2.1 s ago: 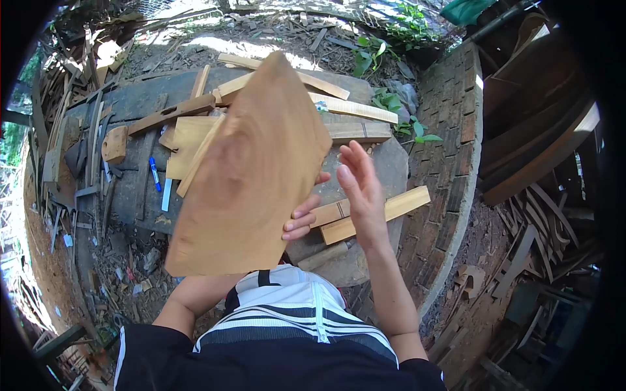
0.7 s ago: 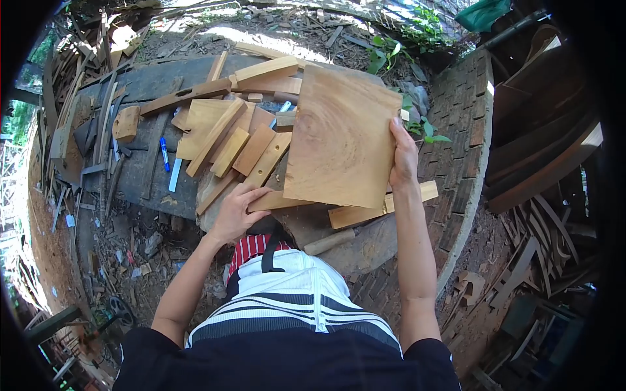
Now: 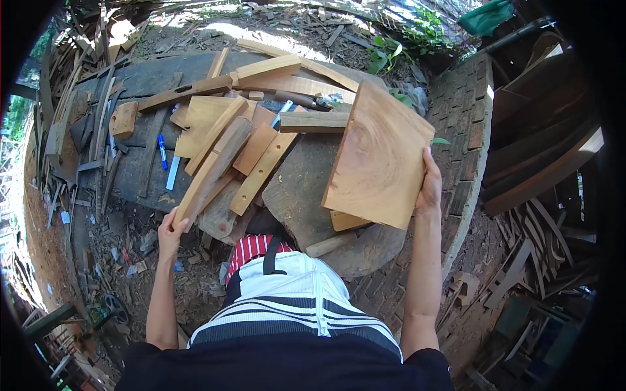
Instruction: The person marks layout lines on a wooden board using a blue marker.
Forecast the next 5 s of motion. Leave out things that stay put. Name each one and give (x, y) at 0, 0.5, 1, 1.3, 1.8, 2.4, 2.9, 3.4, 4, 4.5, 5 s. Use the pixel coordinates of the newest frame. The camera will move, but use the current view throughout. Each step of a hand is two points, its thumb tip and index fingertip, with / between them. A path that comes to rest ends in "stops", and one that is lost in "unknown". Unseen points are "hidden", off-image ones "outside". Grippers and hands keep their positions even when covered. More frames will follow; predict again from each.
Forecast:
square wooden board: (379, 156) (334, 168) (355, 171) (352, 171) (327, 164) (336, 169) (341, 173) (340, 185) (341, 189) stops
curved gray-brown wood strip: (213, 171) (235, 162) (192, 118) (191, 112) (185, 124) stops
wooden beam with black lines: (315, 122) (315, 122) (315, 122) (315, 122) (315, 122) (315, 122) (315, 122) (315, 122) (335, 122) (352, 128) (362, 126)
left hand: (188, 220)/(180, 207) (222, 210)/(211, 193) (190, 161)/(175, 151) (185, 149)/(173, 134) (277, 102)/(295, 111) (261, 101)/(295, 115) (303, 137)/(300, 127) (296, 172)/(275, 151) (285, 180)/(280, 162) stops
right hand: (429, 148)/(414, 139) (380, 146)/(366, 143) (403, 156)/(388, 150) (400, 154)/(387, 150) (369, 138)/(356, 141) (374, 140)/(363, 143) (378, 141)/(366, 144) (368, 144)/(359, 151) (367, 145)/(363, 151) (372, 143)/(369, 148) (368, 141)/(364, 146)

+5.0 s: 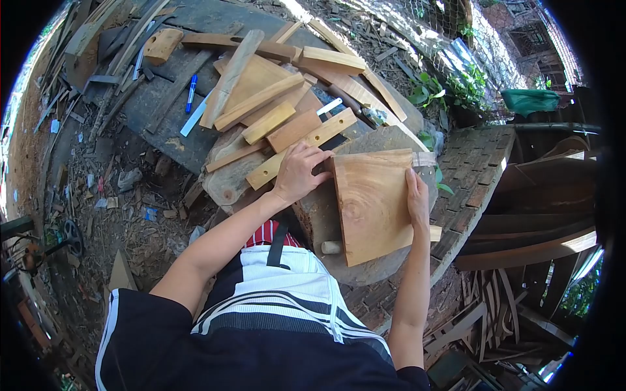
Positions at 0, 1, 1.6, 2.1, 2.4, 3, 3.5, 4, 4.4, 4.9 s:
blue marker: (191, 94) (191, 94) (191, 94) (191, 94) (191, 94) (191, 94) (191, 94) (191, 94) (191, 94) (179, 82)
blue marker cap: (188, 109) (188, 109) (188, 109) (188, 109) (188, 109) (188, 109) (188, 109) (188, 109) (188, 109) (179, 94)
left hand: (329, 175)/(331, 155) (328, 175)/(343, 148) (354, 143)/(358, 128) (383, 165)/(371, 154) (382, 164)/(370, 150) (387, 167)/(377, 147) (388, 173)/(395, 149) (388, 174)/(395, 146) (228, 78)/(223, 73) (182, 95)/(177, 95)
right hand: (411, 169)/(401, 172) (410, 172)/(406, 179) (446, 201)/(445, 194) (390, 243)/(397, 241) (393, 244)/(397, 240) (392, 243)/(395, 239) (400, 222)/(424, 211) (390, 206)/(411, 193) stops

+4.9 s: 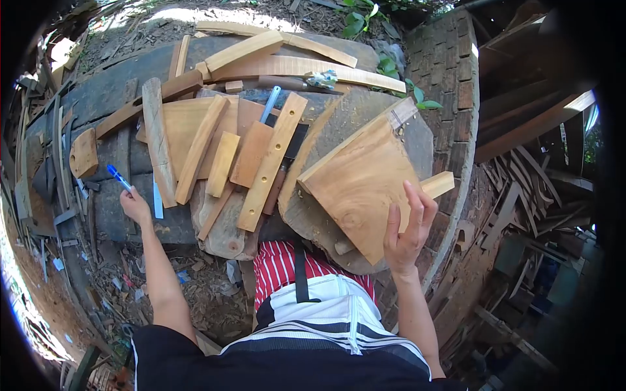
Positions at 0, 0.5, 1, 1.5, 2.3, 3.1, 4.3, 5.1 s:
blue marker: (120, 179) (373, 246) (495, 219) (430, 131) (411, 126) (416, 134) (424, 141) (453, 204)
blue marker cap: (129, 189) (335, 246) (309, 195) (382, 178) (373, 161) (372, 168) (377, 164) (327, 218)
left hand: (132, 186)/(128, 188) (336, 255)/(331, 238) (304, 190)/(293, 209) (389, 183)/(366, 175) (386, 158)/(361, 164) (389, 166)/(360, 171) (391, 165)/(363, 169) (314, 216)/(313, 207)
right hand: (395, 206)/(408, 183) (362, 246)/(351, 239) (505, 217)/(492, 211) (433, 121)/(425, 127) (410, 116)/(406, 122) (412, 123)/(415, 125) (420, 133)/(421, 136) (446, 207)/(449, 196)

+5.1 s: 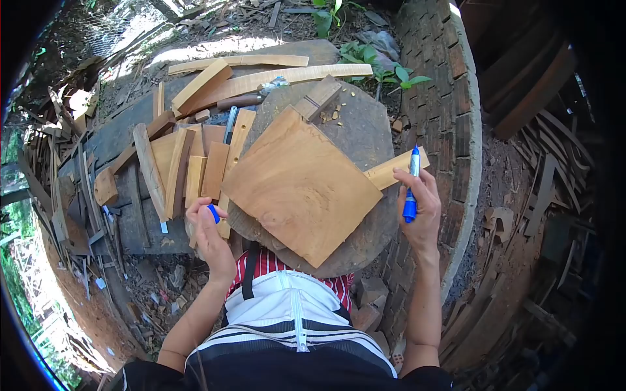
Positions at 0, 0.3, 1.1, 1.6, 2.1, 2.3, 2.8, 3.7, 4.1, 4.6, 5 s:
curved gray-brown wood strip: (150, 172) (150, 172) (150, 172) (150, 172) (151, 174) (156, 164) (145, 167) (449, 177) (439, 158) (380, 154) (364, 157)
thick yellow wood strip: (391, 171) (390, 171) (433, 181) (261, 154) (210, 179) (215, 178) (216, 160) stops
blue marker: (412, 184) (388, 176) (466, 180) (292, 127) (188, 164) (192, 157) (159, 159) (498, 192) (480, 163) (391, 149) (423, 127)
blue marker cap: (213, 214) (256, 241) (267, 222) hidden hidden hidden hidden hidden hidden hidden hidden
left hand: (204, 213)/(220, 207) (246, 233)/(265, 245) (259, 215)/(279, 223) (219, 242)/(233, 235) (163, 225)/(159, 222) (162, 199)/(150, 201) (135, 225)/(140, 211) (284, 239)/(288, 239) (279, 223)/(281, 231) (267, 219)/(265, 238) (262, 220)/(260, 238)
right hand: (404, 190)/(400, 175) (389, 190)/(377, 175) (460, 196)/(458, 183) (302, 155)/(278, 144) (196, 168)/(192, 168) (205, 161)/(196, 162) (160, 186)/(148, 165) (483, 202)/(488, 193) (465, 179)/(473, 169) (393, 166)/(390, 160) (403, 144)/(416, 133)

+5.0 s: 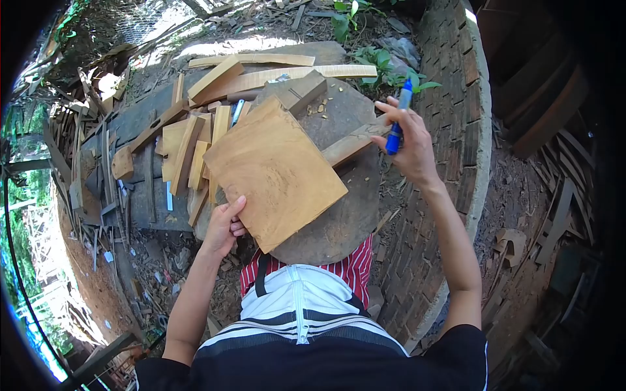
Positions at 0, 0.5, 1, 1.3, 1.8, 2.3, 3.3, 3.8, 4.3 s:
curved gray-brown wood strip: (344, 149) (342, 150) (342, 150) (342, 150) (342, 150) (338, 151) (344, 148) (343, 149) (361, 180)
blue marker: (399, 116) (361, 175) (353, 165) (372, 184) (395, 165) (370, 130) (368, 130) (365, 129) (404, 156)
blue marker cap: hidden (233, 219) (255, 248) (255, 246) (256, 241) (270, 256) hidden hidden hidden
wooden-handled file: (259, 231) (259, 231) (259, 231) (259, 231) (283, 235) (306, 239) (170, 225) (193, 178) (193, 178)
left hand: (239, 196)/(235, 213) (232, 199)/(245, 210) (270, 244)/(266, 239) (249, 233)/(256, 246) (276, 241)/(276, 228) (296, 263)/(285, 250) (183, 246)/(178, 246) (213, 202)/(222, 207) (256, 222)/(266, 217)
right hand: (379, 134)/(389, 122) (351, 187)/(354, 183) (352, 188)/(347, 176) (353, 200)/(356, 194) (374, 172)/(376, 167) (368, 149)/(361, 136) (367, 149)/(357, 135) (373, 147)/(352, 131) (397, 186)/(392, 170)

